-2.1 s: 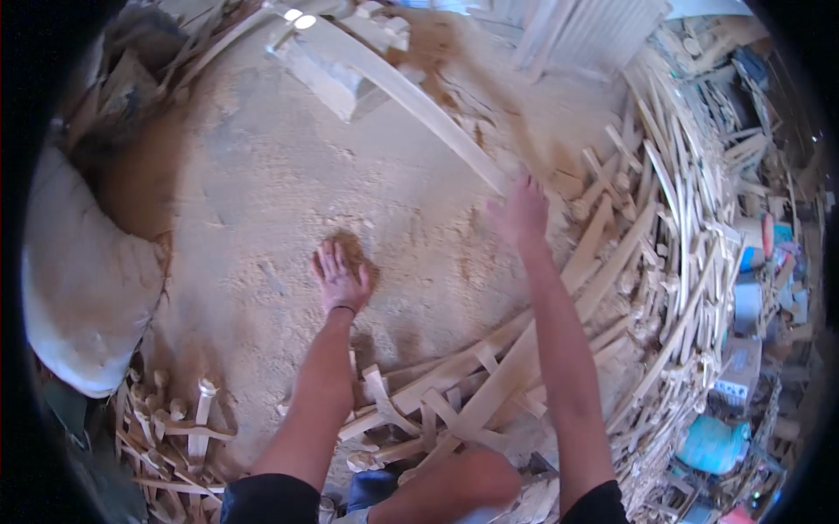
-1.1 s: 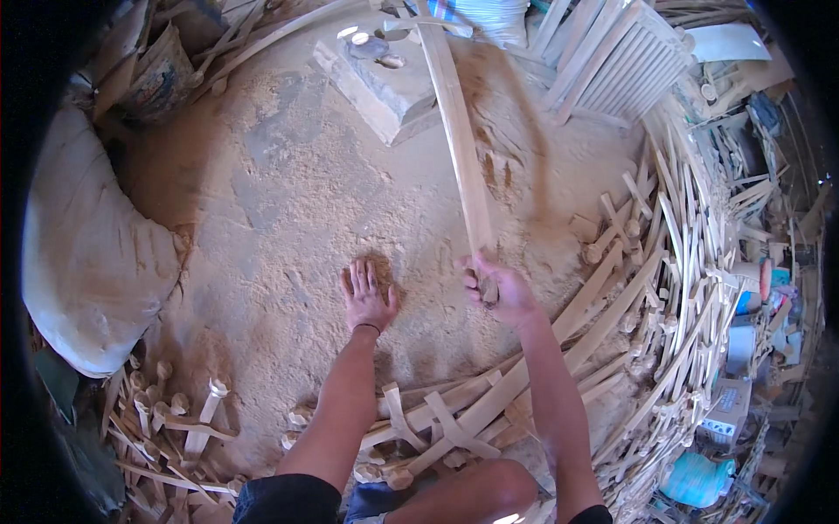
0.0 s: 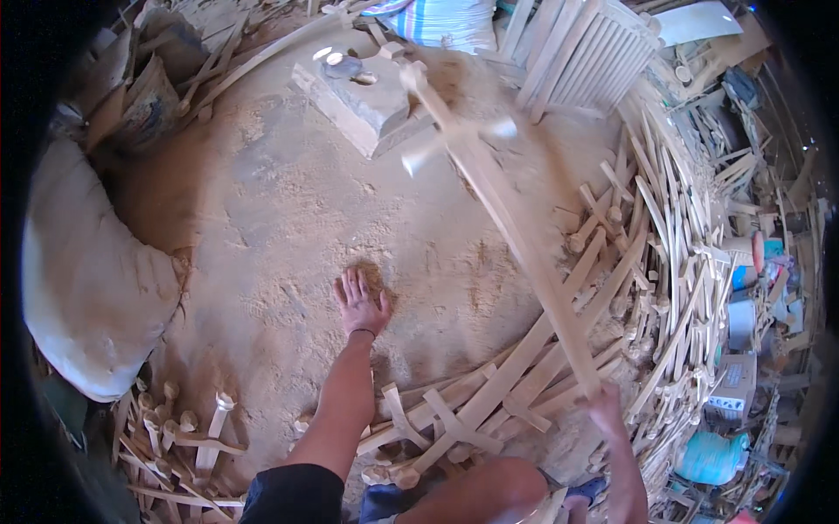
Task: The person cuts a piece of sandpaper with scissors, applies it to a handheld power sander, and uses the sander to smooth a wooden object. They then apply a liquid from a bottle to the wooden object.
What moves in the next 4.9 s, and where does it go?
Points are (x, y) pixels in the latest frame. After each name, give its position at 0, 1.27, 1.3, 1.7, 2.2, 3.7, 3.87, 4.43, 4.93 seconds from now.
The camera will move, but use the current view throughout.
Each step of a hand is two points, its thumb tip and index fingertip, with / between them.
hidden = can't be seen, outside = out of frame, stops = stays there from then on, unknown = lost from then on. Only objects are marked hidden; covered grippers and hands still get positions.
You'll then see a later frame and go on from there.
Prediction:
wooden sword with faceted pommel: (505, 216) (501, 360) (506, 362) (508, 367) (529, 388) (553, 451) stops
long wooden sword with crossguard: (594, 304) (594, 304) (594, 304) (594, 304) (594, 304) (594, 304) (594, 304) (576, 351) (594, 363)
left hand: (383, 290)/(357, 266) (367, 293)/(363, 270) (369, 293)/(365, 270) (369, 285)/(355, 264) (369, 283)/(354, 261) (356, 282)/(346, 260) (361, 283)/(351, 262) (370, 282)/(360, 261) (377, 279)/(368, 259)
right hand: (574, 397)/(583, 382) (543, 387)/(551, 348) (539, 386)/(547, 346) (537, 388)/(536, 358) (563, 398)/(560, 372) (561, 387)/(568, 375) (579, 344)/(586, 345) (613, 276)/(616, 272) (641, 404)/(655, 406)

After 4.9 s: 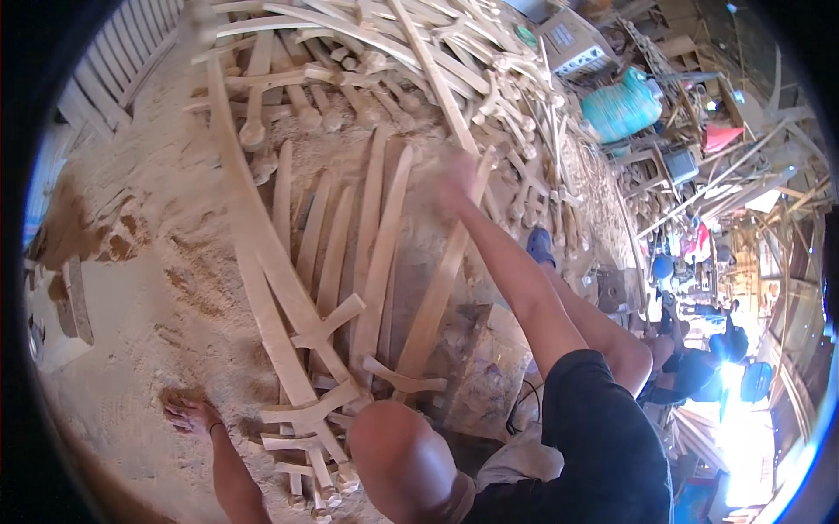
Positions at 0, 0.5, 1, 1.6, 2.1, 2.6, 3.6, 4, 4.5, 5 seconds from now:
wooden sword with faceted pommel: (437, 295) (437, 295) (437, 295) (437, 295) (408, 255) (385, 306) stops
pale wooden sword: hidden hidden hidden hidden hidden (554, 59) (559, 170) (472, 491) (405, 507) (476, 479)
left hand: (188, 386)/(170, 389) (178, 410)/(161, 413) (175, 406)/(158, 409) (322, 261)/(312, 249) (455, 247)/(426, 239) (481, 163)/(464, 167) (397, 296)/(384, 315) (327, 512)/(297, 514) (344, 481)/(332, 483) (387, 441)/(375, 439)
right hand: (454, 163)/(471, 147) (442, 207)/(450, 209) (475, 291)/(478, 281) (575, 267)/(572, 262) (550, 141)/(558, 135) (526, 74)/(530, 63) (532, 287)/(526, 278) (648, 292)/(648, 282) (610, 343)/(608, 337) (606, 321)/(606, 315)

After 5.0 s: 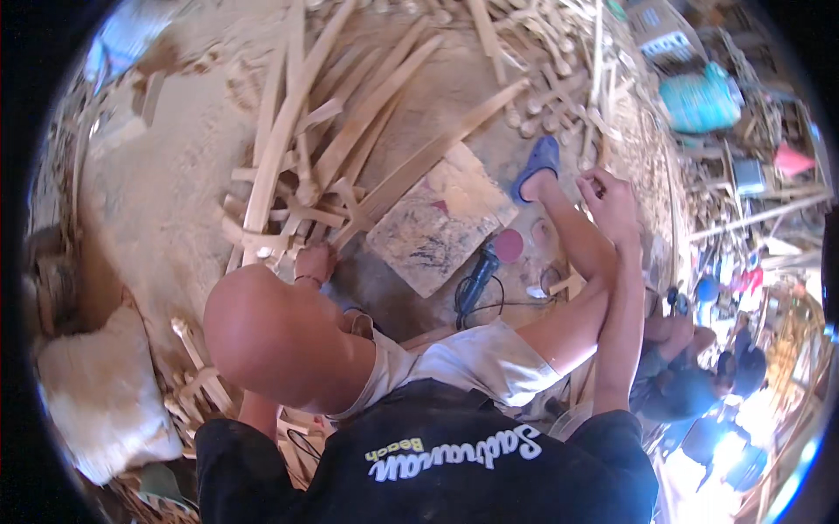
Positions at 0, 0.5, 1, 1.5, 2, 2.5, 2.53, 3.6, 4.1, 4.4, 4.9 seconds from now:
wooden sword with faceted pommel: (409, 173) (399, 146) (342, 102) (404, 133) (433, 167) (449, 156) (446, 157) (425, 152) (420, 162) (418, 183) (409, 176)
left hand: (334, 254)/(325, 248) (303, 235)/(295, 234) (242, 182)/(233, 182) (395, 246)/(387, 239) (449, 281)/(447, 287) (464, 263)/(487, 277) (461, 262)/(488, 277) (436, 245)/(484, 255) (414, 251)/(470, 270) (416, 289)/(465, 301) (377, 198)/(383, 179)
right hand: (585, 179)/(589, 176) (603, 208)/(606, 205) (610, 229)/(606, 225) (602, 241)/(603, 236) (584, 256)/(589, 253) (544, 247)/(544, 246) (538, 247)/(537, 246) (550, 195)/(535, 186) (543, 190)/(533, 178) (541, 203)/(536, 190) (473, 299)/(496, 268)

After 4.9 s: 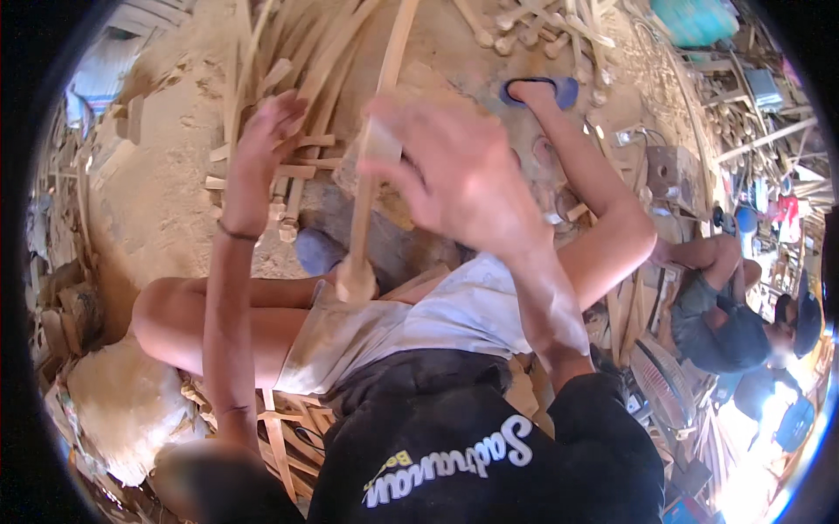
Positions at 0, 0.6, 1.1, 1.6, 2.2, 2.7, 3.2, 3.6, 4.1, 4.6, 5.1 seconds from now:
wooden sword with faceted pommel: (380, 111) (311, 107) (297, 87) (307, 85) (271, 142) (232, 178) (210, 173) (214, 166) (158, 146) (219, 146) (272, 153)
handheld power sander with red disc: (489, 198) (489, 198) (489, 198) (489, 198) (487, 200) (501, 197) (543, 199) (514, 181) (496, 178) (493, 185) (483, 186)
left hand: (281, 104)/(304, 94) (274, 94)/(300, 47) (316, 118)/(317, 43) (302, 107)/(318, 44) (173, 101)/(207, 53) (129, 145)/(153, 130) (115, 164)/(131, 153) (135, 143)/(145, 148) (185, 97)/(188, 103) (208, 123)/(205, 112) (201, 131)/(205, 139)
right hand: (376, 166)/(384, 111) (532, 169)/(541, 160) (509, 183)/(509, 181) (509, 187)/(510, 188) (475, 193)/(483, 200) (486, 185)/(489, 188) (539, 182)/(540, 169) (521, 158)/(519, 154) (500, 141)/(519, 139) (479, 159)/(520, 149) (456, 178)/(498, 146)

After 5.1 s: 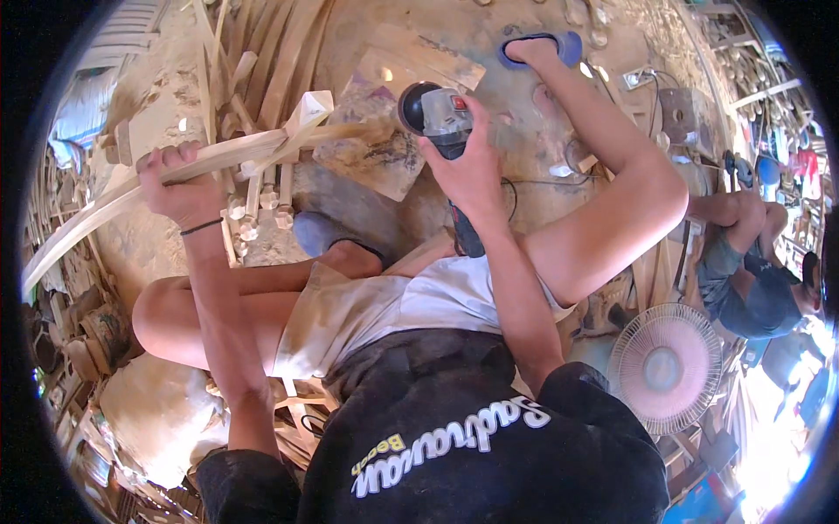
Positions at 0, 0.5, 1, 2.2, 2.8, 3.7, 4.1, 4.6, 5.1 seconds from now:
wooden sword with faceted pommel: (223, 155) (234, 144) (239, 144) (236, 141) (228, 131) (232, 134) (229, 138) (219, 143) (207, 141)
handheld power sander with red disc: (450, 141) (433, 147) (428, 146) (431, 144) (420, 140) (435, 142) (443, 142) (433, 143) (430, 142)
left hand: (149, 156)/(155, 162) (156, 146)/(151, 142) (157, 146)/(153, 142) (154, 141)/(146, 148) (155, 112)/(153, 121) (149, 125)/(149, 131) (146, 138)/(144, 147) (142, 153)/(140, 155) (138, 143)/(141, 149)
right hand: (426, 137)/(470, 94) (411, 155)/(446, 105) (407, 151)/(443, 103) (413, 152)/(448, 105) (404, 149)/(440, 101) (419, 147)/(455, 104) (423, 148)/(459, 107) (413, 149)/(449, 105) (413, 147)/(446, 102)

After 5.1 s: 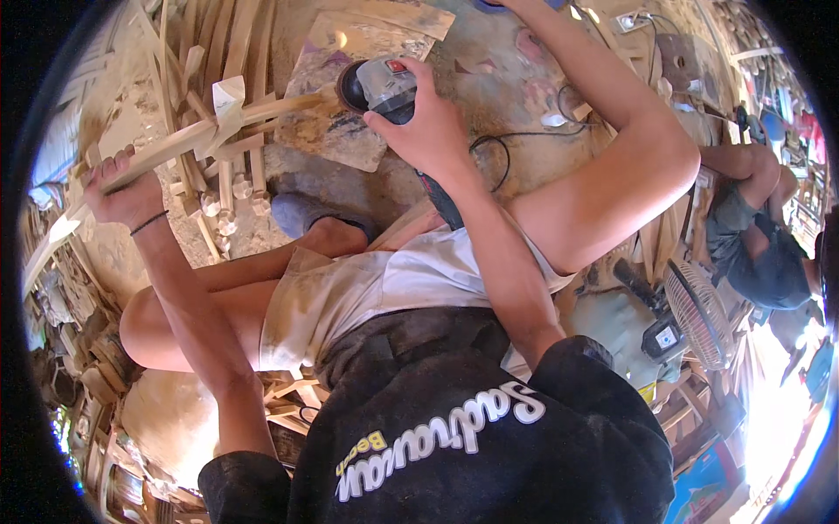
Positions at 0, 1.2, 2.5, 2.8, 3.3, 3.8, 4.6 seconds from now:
wooden sword with faceted pommel: (164, 149) (156, 142) (172, 123) (169, 121) (167, 109) (168, 110) (162, 128)
handheld power sander with red disc: (396, 105) (406, 100) (398, 108) (390, 112) stops
left hand: (97, 174)/(101, 178) (93, 134)/(108, 138) (99, 105)/(84, 150) (101, 100)/(82, 146) (105, 84)/(81, 148) (106, 92)/(80, 149) (109, 118)/(109, 133)
right hand: (376, 113)/(410, 58) (385, 112)/(426, 52) (378, 119)/(416, 63) (370, 125)/(403, 67) (366, 126)/(399, 70) stops

